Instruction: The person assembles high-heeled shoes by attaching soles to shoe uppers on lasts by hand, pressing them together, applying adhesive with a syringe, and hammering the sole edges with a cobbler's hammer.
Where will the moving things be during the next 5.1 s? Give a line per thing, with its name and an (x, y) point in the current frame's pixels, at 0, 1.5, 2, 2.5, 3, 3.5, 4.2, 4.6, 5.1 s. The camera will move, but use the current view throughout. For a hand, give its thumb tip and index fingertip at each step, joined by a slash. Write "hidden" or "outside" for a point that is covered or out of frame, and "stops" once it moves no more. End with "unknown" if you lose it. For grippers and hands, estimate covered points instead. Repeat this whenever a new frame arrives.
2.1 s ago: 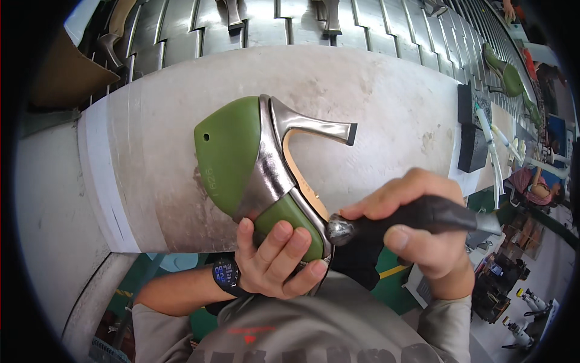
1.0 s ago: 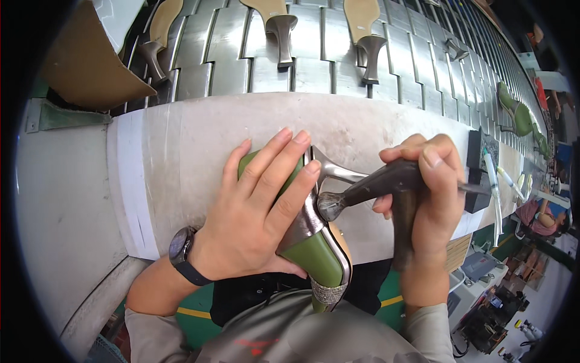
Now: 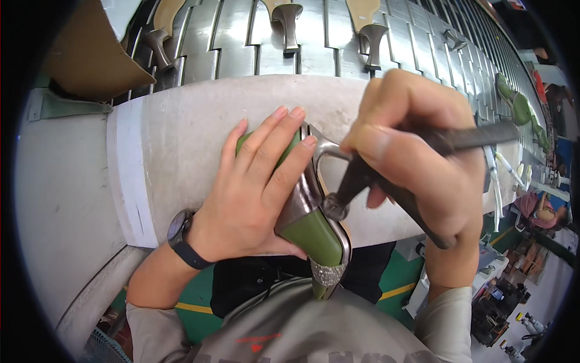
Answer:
high-heeled shoe on green last: (304, 207) (301, 220) (295, 213) (287, 216) (282, 216) (277, 218) (276, 218) (277, 216) (273, 219)
cobbler's hammer: (403, 159) (409, 180) stops
green-tipped glue syringe: (490, 159) (490, 159) (494, 189) (339, 275) (328, 270) (331, 277) (328, 297) (493, 233) (493, 200)
left hand: (304, 245)/(316, 135) (309, 264)/(336, 218) (297, 135)/(301, 126) (295, 148)/(295, 133) (293, 150)/(293, 133) (287, 148)/(288, 133) (280, 147)/(283, 132) (267, 141)/(272, 132) (268, 145)/(277, 135)
right hand: (383, 133)/(382, 143) (418, 206)/(427, 188) (496, 223)/(496, 172) outside/(356, 271) outside/(351, 268) outside/(357, 276) outside/(358, 289) (508, 252)/(495, 211) (451, 258)/(444, 211)

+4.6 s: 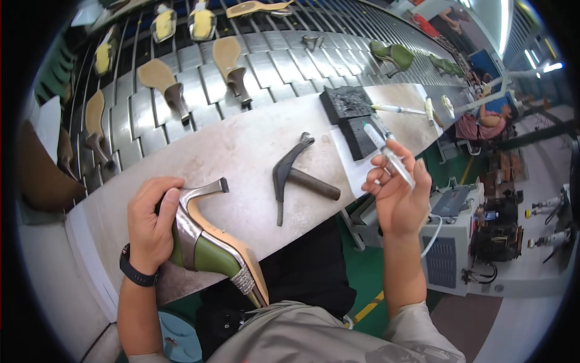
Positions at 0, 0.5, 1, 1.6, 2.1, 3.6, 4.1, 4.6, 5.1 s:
high-heeled shoe on green last: (204, 240) (202, 242) (209, 246) (214, 237) (68, 275) hidden (61, 283) stops
green-tipped glue syringe: (388, 154) (375, 133) stops
shoe upper on green last: (202, 22) (202, 22) (202, 22) (202, 22) (202, 22) (115, 116) (131, 224) (133, 231) (115, 274)
tan sole with metallic heel: (231, 66) (231, 66) (231, 66) (231, 66) (231, 66) (281, 52) (260, 157) (222, 182) (233, 174)
left hand: (172, 189)/(176, 183) (174, 190)/(179, 183) (185, 196)/(186, 185) (145, 235)/(134, 205) (57, 257)/(50, 248) (115, 170)/(82, 121) (131, 275)/(98, 260) (137, 276)/(98, 264) (114, 305)/(94, 290)
right hand: (421, 158)/(387, 140) (361, 198)/(339, 172) (230, 283)/(209, 225) (232, 267)/(222, 215) (277, 189)/(269, 166) (249, 64)/(265, 57) (198, 190)/(213, 202) (206, 188)/(231, 213) (219, 216)/(229, 188)

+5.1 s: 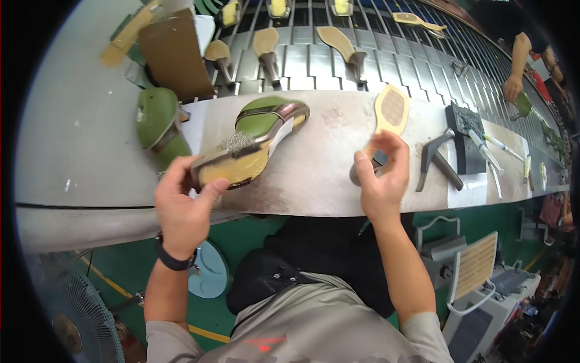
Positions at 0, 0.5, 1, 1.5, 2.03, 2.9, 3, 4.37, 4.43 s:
shoe upper on green last: (252, 145) (227, 99) (303, 140) (274, 186) (270, 215) (313, 182) (319, 181) (219, 234) (223, 232)
tan sole with metallic heel: (385, 127) (392, 212) (402, 236) (350, 235) (346, 247) (385, 185) (389, 186) (306, 280) (301, 283)
left hand: (225, 170)/(212, 150) (195, 67)/(221, 48) (290, 57)/(317, 45) (271, 191)/(346, 133) (343, 289)/(369, 171) (331, 83)/(388, 82) (345, 88)/(392, 77) (269, 252)/(261, 227) (273, 250)/(254, 225)
right hand: (361, 152)/(377, 136) (414, 270)/(400, 251) (397, 240)/(370, 234) (349, 258)/(323, 241) (348, 269)/(328, 266) (406, 180)/(363, 183) (410, 175)/(366, 179) (291, 290)/(299, 289) (282, 291)/(292, 288)

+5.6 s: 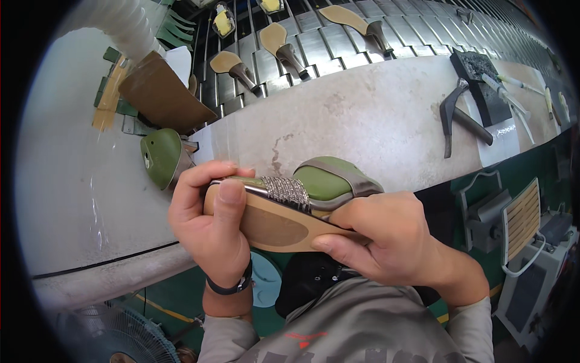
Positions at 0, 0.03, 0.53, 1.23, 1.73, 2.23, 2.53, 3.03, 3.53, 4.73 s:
shoe upper on green last: (304, 189) (304, 189) (310, 183) (337, 205) (336, 226) (385, 257) (432, 161) (321, 172) (299, 171) (323, 188)
tan sole with metallic heel: (285, 229) (286, 229) (291, 221) (305, 247) (312, 273) (369, 300) (440, 198) (353, 176) (312, 174) (345, 177)
left hand: (239, 179)/(227, 159) (244, 188)/(227, 158) (300, 249)/(235, 155) (329, 245)/(282, 197) (341, 276)/(293, 236) (389, 342)/(418, 256) (269, 109)/(331, 104) (283, 91)/(331, 104) (258, 95)/(325, 120) (315, 93)/(337, 107)
right hand: (322, 232)/(340, 223) (321, 235)/(341, 225) (326, 224)/(354, 218) (346, 239)/(360, 185) (348, 261)/(344, 224) (354, 301)/(362, 207) (517, 140)/(495, 109) (368, 185)/(370, 122) (329, 179)/(310, 148) (341, 151)/(350, 140)

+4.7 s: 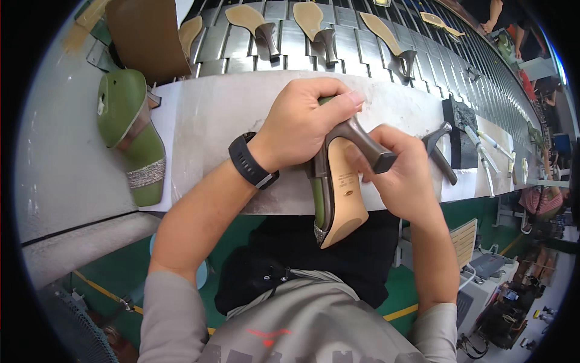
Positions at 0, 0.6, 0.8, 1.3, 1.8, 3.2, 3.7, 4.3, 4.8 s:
shoe upper on green last: (321, 181) (323, 187) (324, 189) (326, 192) (331, 191) (329, 162) (331, 157) (320, 251) (320, 263)
tan sole with metallic heel: (346, 177) (350, 173) (351, 175) (353, 173) (357, 177) (325, 196) (328, 193) (346, 260) (343, 272)
left hand: (350, 90)/(357, 109) (345, 68)/(361, 106) (349, 69)/(360, 105) (350, 71)/(360, 105) (364, 75)/(360, 106) (316, 214)/(314, 162) (324, 221)/(316, 169) (319, 250)/(321, 226) (323, 269)/(321, 246)
right hand: (349, 152)/(359, 144) (337, 148)/(358, 171) (336, 147)/(352, 163) (343, 174)/(369, 180) (342, 151)/(364, 164) (329, 198)/(345, 145) (324, 192)/(352, 138) (327, 302)/(310, 251) (316, 311)/(305, 276)

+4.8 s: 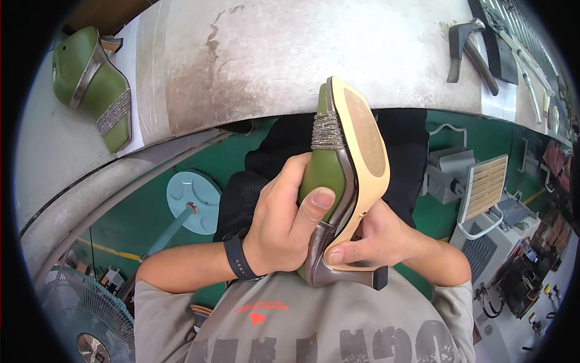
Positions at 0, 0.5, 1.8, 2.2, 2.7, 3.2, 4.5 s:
cobbler's hammer: (462, 44) (462, 44) (462, 44) (462, 44) (447, 138) (418, 143) (354, 175)
shoe upper on green last: (328, 181) (328, 177) (334, 51) (336, 47) (343, 65) (371, 67) (361, 63)
tan sole with metallic heel: (362, 195) (364, 186) (330, 101) (346, 83) (339, 96) (351, 104) (328, 116)
left hand: (330, 189)/(330, 157) (338, 190)/(328, 154) (342, 93)/(346, 10) (336, 81)/(340, 10) (342, 99)/(371, 15) (349, 101)/(376, 28) (358, 68)/(370, 26)
right hand: (326, 252)/(312, 203) (339, 232)/(323, 185) (374, 72)/outside (449, 43)/(463, 13) (413, 111)/(436, 79) (382, 148)/(402, 111) (337, 154)/(351, 109)

